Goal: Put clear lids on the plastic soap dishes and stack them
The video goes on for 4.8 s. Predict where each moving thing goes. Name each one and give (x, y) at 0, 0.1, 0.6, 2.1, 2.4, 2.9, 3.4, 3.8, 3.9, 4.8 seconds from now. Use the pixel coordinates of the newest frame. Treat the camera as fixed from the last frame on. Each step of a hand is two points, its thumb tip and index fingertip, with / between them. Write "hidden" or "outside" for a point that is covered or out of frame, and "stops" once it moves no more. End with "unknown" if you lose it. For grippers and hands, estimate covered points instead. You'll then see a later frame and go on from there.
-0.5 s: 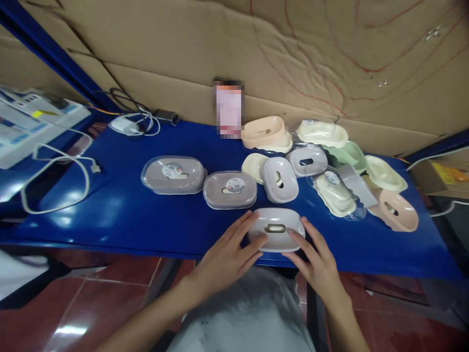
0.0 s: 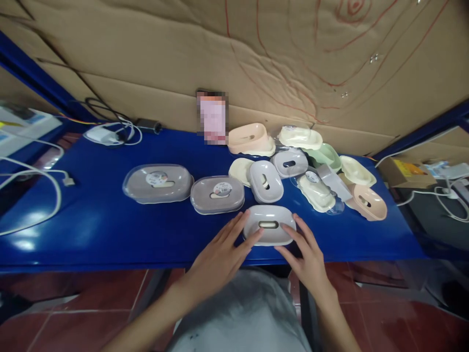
gray soap dish with clear lid: (158, 183) (158, 183) (158, 183) (158, 183) (158, 183) (158, 183) (158, 183) (158, 183) (158, 183) (158, 157)
gray soap dish with clear lid: (218, 195) (218, 195) (218, 195) (218, 195) (211, 188) (175, 199) (126, 223) (122, 221) (129, 218) (142, 168)
gray soap dish: (269, 225) (268, 227) (258, 233) (259, 231) (241, 217) (208, 231) (181, 246) (177, 249) (177, 249) (176, 234)
cream drip tray: (269, 225) (268, 227) (258, 231) hidden hidden hidden hidden hidden hidden hidden
clear lid with sticker: (320, 189) (320, 189) (313, 185) (258, 229) (240, 214) (207, 229) (178, 244) (173, 247) (173, 247) (175, 230)
left hand: (243, 248)/(263, 232) (244, 248)/(264, 232) (248, 252)/(254, 240) (249, 253)/(252, 227) (231, 236)/(232, 214) (195, 250)/(194, 227) (157, 268)/(158, 247) (155, 271)/(153, 250) (159, 270)/(156, 249) (136, 168)/(144, 155)
right hand: (280, 246)/(282, 225) (280, 247)/(281, 225) (309, 193)/(316, 175) (268, 250)/(266, 231) (266, 248)/(267, 222) (263, 247)/(260, 224) (225, 163)/(214, 149) (217, 144)/(210, 127) (218, 145)/(211, 128) (193, 252)/(169, 235)

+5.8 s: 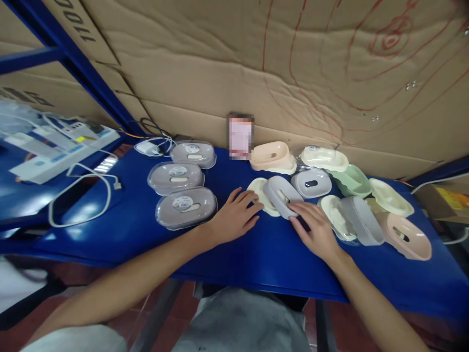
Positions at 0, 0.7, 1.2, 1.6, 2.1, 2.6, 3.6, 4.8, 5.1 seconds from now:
gray soap dish: (284, 197) (265, 215) (268, 223) (266, 221) (268, 215) (268, 214) (274, 209) (258, 197) (255, 196)
cream drip tray: (262, 195) (266, 215) (268, 224) hidden hidden hidden hidden hidden hidden
clear lid with sticker: (317, 155) (317, 155) (313, 157) (268, 217) (269, 207) (268, 208) (273, 205) (258, 193) (256, 193)
cream drip tray: (324, 158) (324, 158) (321, 160) (325, 246) stops
left hand: (257, 216)/(263, 209) (258, 231)/(266, 209) (260, 248)/(269, 206) (263, 239)/(273, 204) (262, 229)/(271, 199) (261, 230)/(269, 201) (267, 224)/(276, 201) (251, 208)/(257, 196) (264, 217)/(267, 203)
right hand: (294, 219)/(286, 206) (290, 192)/(282, 177) (314, 171)/(311, 151) (275, 233)/(271, 213) (273, 228)/(265, 211) (279, 229)/(269, 209) (281, 227)/(282, 197) (284, 222)/(281, 196) (286, 219)/(281, 198)

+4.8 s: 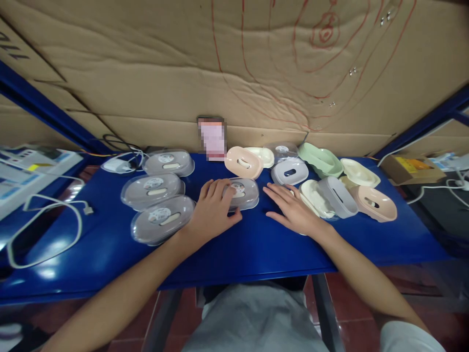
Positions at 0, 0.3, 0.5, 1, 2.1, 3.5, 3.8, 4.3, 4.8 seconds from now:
gray soap dish: (240, 195) (236, 194) (222, 192) (205, 182) stops
clear lid with sticker: (239, 191) (236, 191) (222, 189) (205, 177) stops
peach soap dish: (243, 162) (243, 162) (243, 162) (243, 162) (243, 162) (236, 163) (252, 187) (258, 215) (256, 216)
cream drip tray: (302, 207) (302, 207) (302, 207) (302, 207) (302, 207) (261, 217) (263, 222) (265, 231) (262, 216)
left hand: (235, 206)/(239, 193) (248, 212)/(249, 199) (241, 203)/(237, 196) (245, 213)/(250, 211) (244, 211)/(247, 211) (251, 230)/(249, 226) (252, 230)/(266, 217) (254, 231)/(265, 209) (252, 231)/(260, 210)
right hand: (268, 213)/(261, 189) (269, 210)/(262, 191) (270, 209)/(264, 191) (277, 197)/(273, 184) (292, 178)/(288, 168) (252, 184)/(242, 178) (278, 212)/(267, 203) (274, 238)/(267, 222) (285, 212)/(277, 197)

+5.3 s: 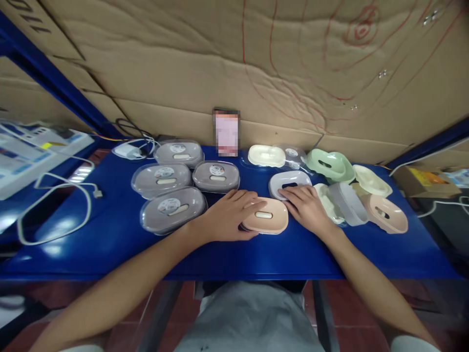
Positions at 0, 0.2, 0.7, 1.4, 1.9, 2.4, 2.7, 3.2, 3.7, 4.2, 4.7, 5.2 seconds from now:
peach soap dish: (265, 215) (266, 215) (266, 211) (264, 203) (264, 203) (264, 202) (264, 202) (259, 194) (256, 187) stops
clear lid with sticker: (293, 155) (293, 155) (292, 157) (266, 199) (266, 199) (265, 199) (265, 199) (260, 190) (258, 184) stops
gray soap dish: (289, 185) (291, 186) (291, 186) (291, 186) (291, 186) (291, 186) (291, 186) (289, 184) (293, 223) (267, 225) (263, 214) (264, 225)
cream drip tray: (267, 156) (267, 156) (267, 156) (267, 156) (267, 156) (267, 156) (267, 156) (267, 156) (267, 156) (266, 152) (262, 243) (262, 225)
left hand: (256, 230)/(265, 206) (257, 233)/(264, 209) (260, 228)/(266, 193) (258, 220)/(261, 190) (255, 218)/(260, 193) (256, 218)/(264, 198) (257, 217)/(264, 198) (249, 204)/(259, 194) (269, 242)/(283, 235) (264, 246)/(259, 239) (270, 237)/(265, 231) (261, 253)/(262, 240)
right hand: (287, 202)/(279, 192) (297, 177)/(291, 165) (293, 168)/(289, 154) (275, 219)/(266, 211) (289, 205)/(281, 199) (318, 181)/(311, 176) (309, 172)/(302, 165) (296, 182)/(292, 173) (301, 239)/(290, 221) (276, 168)/(275, 166) (286, 255)/(276, 245) (280, 250)/(267, 237)

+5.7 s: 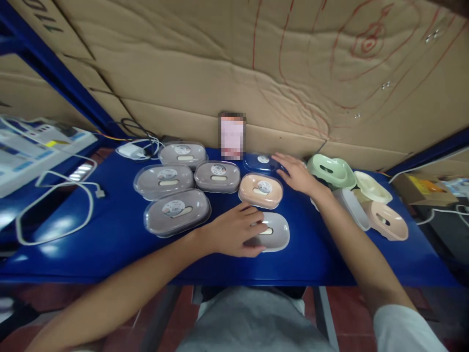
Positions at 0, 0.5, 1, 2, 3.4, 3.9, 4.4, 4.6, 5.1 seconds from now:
gray soap dish: (269, 231) (268, 231) (268, 231) (264, 231) (262, 202) (257, 194) stops
clear lid with sticker: (262, 162) (262, 160) (274, 225) (266, 227) (264, 199) (260, 191) stops
gray soap dish: (355, 208) (355, 208) (355, 208) (355, 208) (352, 208) (291, 234) (286, 236) (285, 238) (280, 234)
cream drip tray: (329, 210) (329, 210) (329, 210) (329, 210) (329, 210) (329, 210) (329, 210) (329, 210) (317, 223)
left hand: (265, 248)/(265, 232) (264, 254)/(264, 231) (262, 262)/(280, 218) (250, 252)/(278, 220) (257, 213)/(258, 210) (262, 235)/(272, 232) (268, 249)/(270, 244) (268, 250)/(269, 245) (266, 249)/(265, 242)
right hand: (278, 171)/(271, 158) (272, 164)/(268, 154) (293, 247)/(290, 229) (280, 250)/(274, 231) (350, 217)/(356, 212) (296, 259)/(289, 244) (319, 226)/(318, 215) (319, 226)/(324, 212) (312, 234)/(307, 224)

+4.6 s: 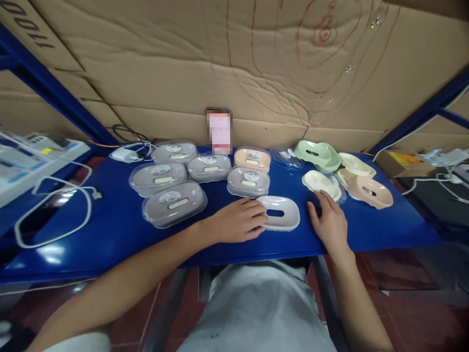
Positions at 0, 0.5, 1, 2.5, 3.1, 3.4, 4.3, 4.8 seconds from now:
cream drip tray: (321, 185) (304, 196) (302, 196) (275, 210) (274, 208) (276, 209) hidden hidden
clear lid with sticker: (336, 189) (336, 189) (336, 189) (322, 191) (309, 190) (302, 194) (275, 207) (277, 206)
left hand: (263, 228)/(263, 224) (261, 227)/(260, 222) (265, 220)/(264, 216) (263, 226)/(263, 222) (261, 225)/(263, 221) (261, 224)/(265, 219) (262, 222)/(266, 213) (264, 222)/(270, 210)
right hand: (309, 203)/(313, 191) (303, 209)/(298, 202) (300, 213)/(295, 209) (322, 202)/(323, 191) (312, 207)/(310, 193) (313, 211)/(312, 193) (288, 231)/(282, 215) (288, 227)/(289, 202)

